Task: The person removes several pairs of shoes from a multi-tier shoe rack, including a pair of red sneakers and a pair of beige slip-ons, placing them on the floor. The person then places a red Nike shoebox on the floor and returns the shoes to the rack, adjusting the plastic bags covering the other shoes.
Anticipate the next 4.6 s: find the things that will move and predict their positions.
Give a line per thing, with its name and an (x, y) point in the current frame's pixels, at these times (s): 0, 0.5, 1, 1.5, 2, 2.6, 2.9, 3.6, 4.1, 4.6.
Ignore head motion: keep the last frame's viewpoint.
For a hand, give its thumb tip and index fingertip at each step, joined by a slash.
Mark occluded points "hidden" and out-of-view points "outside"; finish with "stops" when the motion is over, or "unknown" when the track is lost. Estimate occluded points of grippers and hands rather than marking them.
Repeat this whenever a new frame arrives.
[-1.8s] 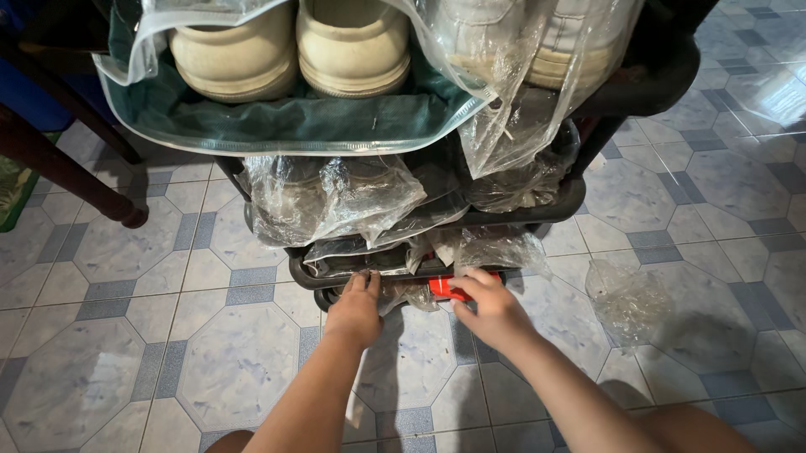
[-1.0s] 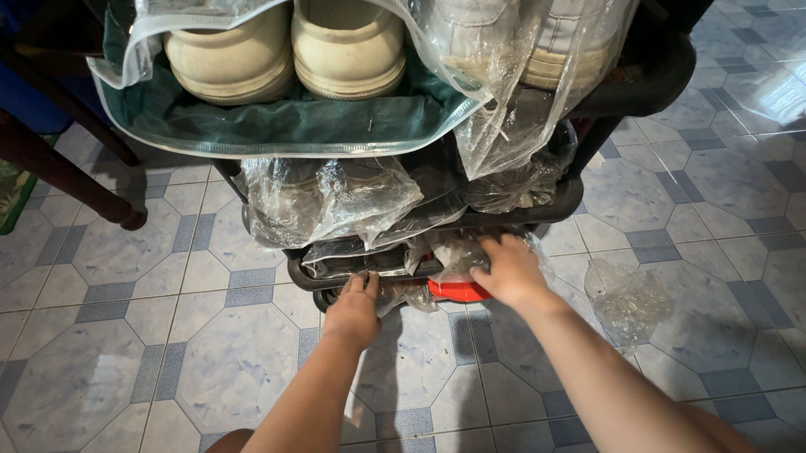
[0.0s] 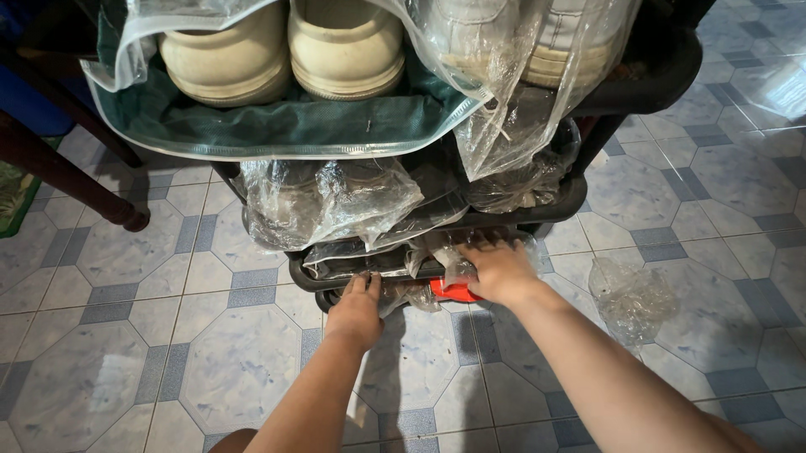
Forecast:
black sneakers in clear plastic bag: (359, 260) (359, 260) (359, 260) (359, 260) (354, 258) (362, 256) (386, 263) (357, 261) (358, 275) (363, 280)
left hand: (376, 325)/(374, 273) (376, 323)/(374, 271) (378, 317)/(371, 270) (314, 264)/(321, 270) (325, 276)/(318, 292) (338, 258)/(313, 249) (349, 260)/(334, 258) (349, 271)/(330, 265) (347, 277)/(335, 268) (346, 263)/(331, 252)
right hand: (465, 284)/(461, 242) (474, 294)/(459, 242) (466, 295)/(456, 245) (460, 300)/(451, 252) (461, 300)/(451, 248) (460, 296)/(450, 246) (466, 290)/(459, 249) (454, 288)/(454, 241) (394, 249)/(406, 228) (420, 240)/(413, 230)

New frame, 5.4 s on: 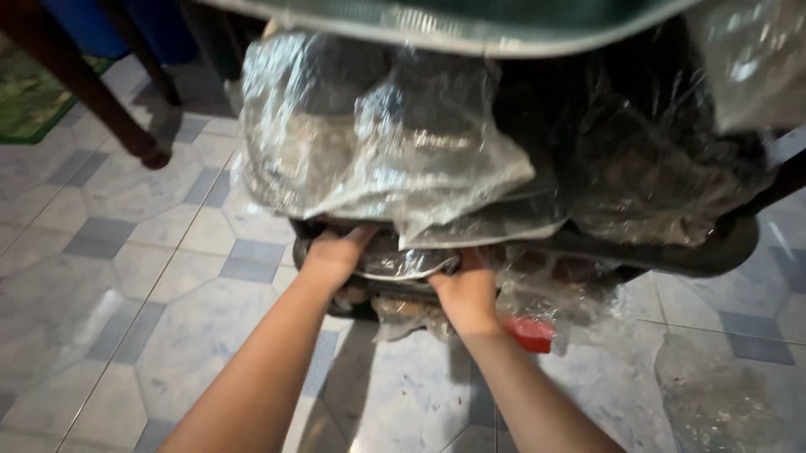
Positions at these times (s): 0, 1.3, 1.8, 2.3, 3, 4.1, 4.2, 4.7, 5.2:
black sneakers in clear plastic bag: (401, 260) (401, 268) (397, 279) (392, 294) (393, 302) (401, 302) (404, 306) (393, 300) (387, 300)
left hand: (372, 226)/(354, 224) (365, 227)/(343, 240) (360, 234)/(338, 255) (361, 244)/(346, 287) (361, 247)/(341, 269) (364, 239)/(354, 257) (362, 241)/(356, 259) (346, 245)/(355, 255) (344, 258)/(345, 251)
right hand: (430, 269)/(450, 235) (451, 282)/(468, 263) (468, 277)/(458, 286) (481, 275)/(439, 303) (458, 309)/(455, 310) (475, 290)/(439, 296) (477, 289)/(437, 296) (441, 267)/(418, 277) (431, 276)/(432, 275)

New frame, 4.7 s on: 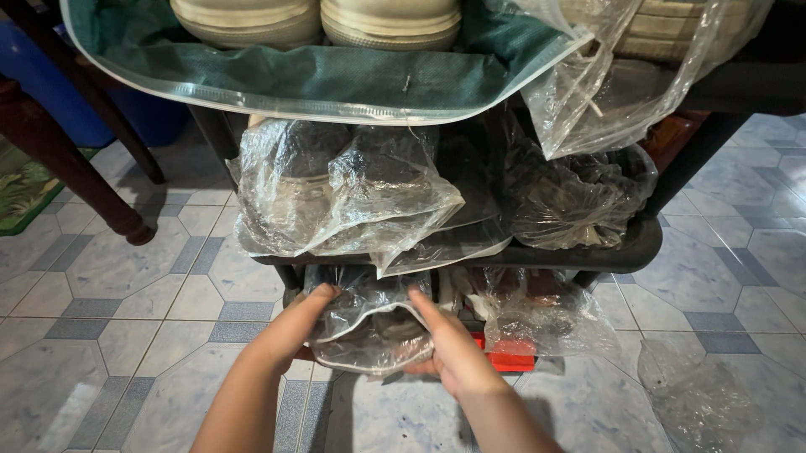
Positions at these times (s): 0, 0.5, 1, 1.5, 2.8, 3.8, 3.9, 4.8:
black sneakers in clear plastic bag: (371, 321) (367, 321) (361, 373) (357, 445) (361, 430) stops
red sandals in clear plastic bag: (390, 361) (390, 361) (390, 361) (390, 361) (417, 369) (411, 398) (422, 412) (463, 441)
left hand: (328, 288)/(338, 298) (328, 299)/(329, 295) outside/(339, 452) outside (399, 382)/(403, 384) (388, 444)/(392, 426) outside/(407, 445) outside/(465, 451)
right hand: (415, 294)/(398, 309) (408, 304)/(411, 306) outside/(400, 402) outside (453, 380)/(447, 386) (442, 449)/(434, 428) (455, 438)/(448, 436) outside

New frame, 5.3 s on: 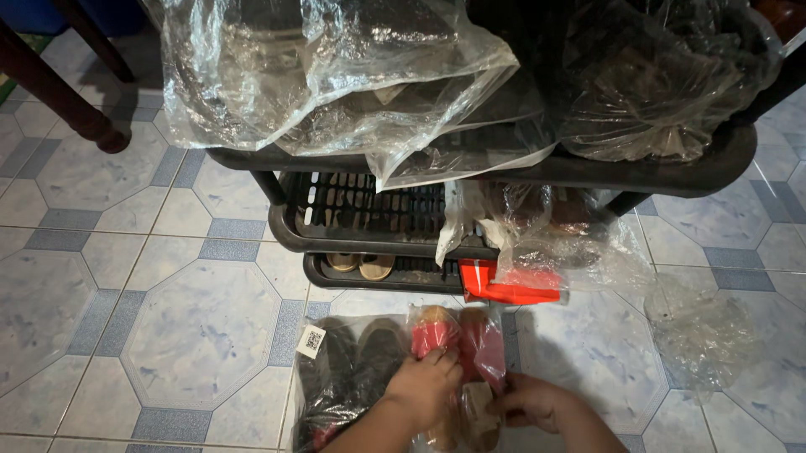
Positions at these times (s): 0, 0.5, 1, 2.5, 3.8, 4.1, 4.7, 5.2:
red sandals in clear plastic bag: (458, 374) (455, 371) (448, 369) (559, 375) stops
pair of beige flip-flops: (359, 264) (359, 264) (358, 264) (438, 336) (453, 389) (446, 394) (460, 408) (465, 408)
left hand: (446, 401)/(456, 371) (441, 401)/(452, 369) (370, 310)/(370, 262) (465, 416)/(462, 408) (445, 449)/(452, 431) outside/(418, 432) outside/(450, 442) outside
right hand: (491, 409)/(485, 386) (481, 401)/(492, 397) (475, 393)/(492, 387) (470, 376)/(472, 374) (469, 417)/(479, 394) (463, 434)/(466, 421) (529, 287)/(522, 285) (532, 285)/(534, 277)

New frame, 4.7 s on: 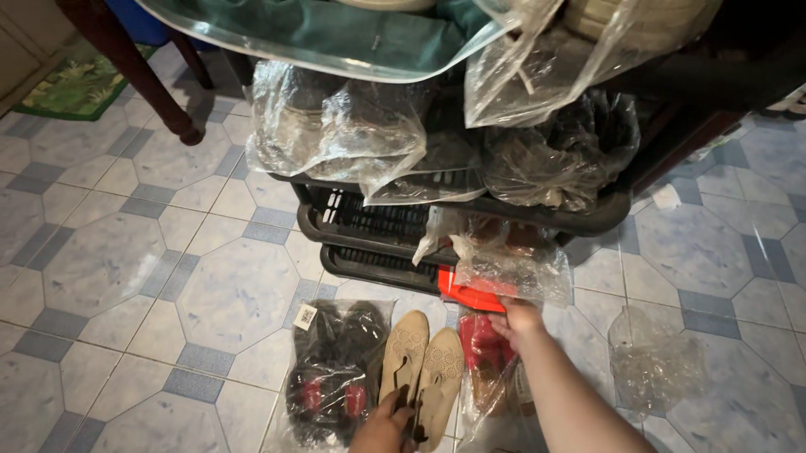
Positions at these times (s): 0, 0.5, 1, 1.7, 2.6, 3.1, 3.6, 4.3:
pair of beige flip-flops: (421, 377) (424, 377) (427, 422) (427, 422) (411, 380) (407, 372) (397, 368) (405, 346)
red Nike shoebox: (476, 291) (475, 288) (395, 333) (375, 336) (331, 330) (213, 370) (79, 389) (79, 389)
left hand: (409, 444)/(413, 409) (402, 449)/(400, 417) (366, 350)/(362, 351) (363, 396)/(337, 360) (301, 359)/(309, 347) (181, 399)/(206, 391) (180, 401)/(174, 406) (331, 405)/(308, 374)
right hand: (501, 294)/(497, 293) (505, 293)/(509, 287) (471, 360)/(466, 339) (460, 363)/(461, 375) (435, 366)/(436, 350) (440, 373)/(438, 374) (443, 379)/(442, 382) (392, 410)/(396, 403)

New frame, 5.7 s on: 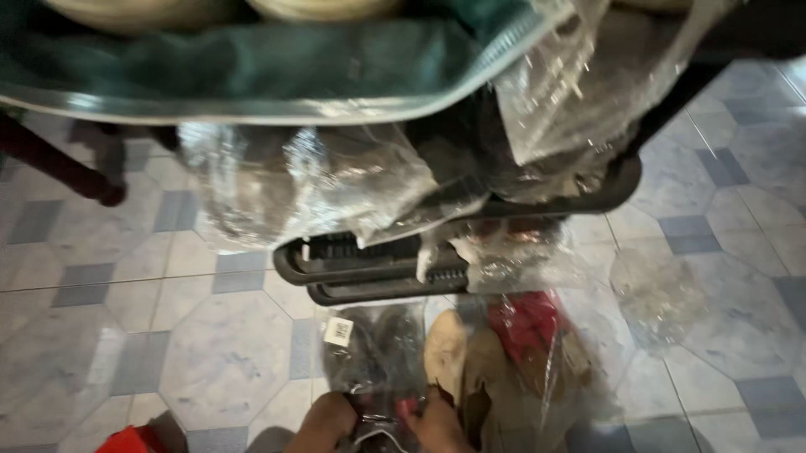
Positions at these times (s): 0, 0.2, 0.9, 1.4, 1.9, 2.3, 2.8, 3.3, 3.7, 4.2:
black sneakers in clear plastic bag: (375, 371) (369, 366) (369, 361) (363, 288) (369, 275) (366, 250) stops
pair of beige flip-flops: (466, 365) (466, 365) (466, 365) (466, 365) (466, 365) (466, 365) (466, 365) (460, 375) (446, 373) (365, 340)
left hand: (360, 417)/(349, 413) (349, 398)/(338, 408) (321, 423)/(305, 398) (305, 282)/(294, 286) (352, 300)/(339, 296) (345, 253)/(323, 258) (343, 273)/(317, 256) (338, 321)/(319, 268) (320, 299)/(311, 267) (323, 303)/(312, 268)
right hand: (401, 404)/(425, 386) (410, 403)/(422, 387) (425, 410)/(433, 373) (414, 266)/(427, 253) (393, 310)/(421, 283) (402, 258)/(411, 249) (452, 367)/(458, 364) (445, 407)/(471, 404) (452, 399)/(461, 391) (414, 357)/(419, 356)

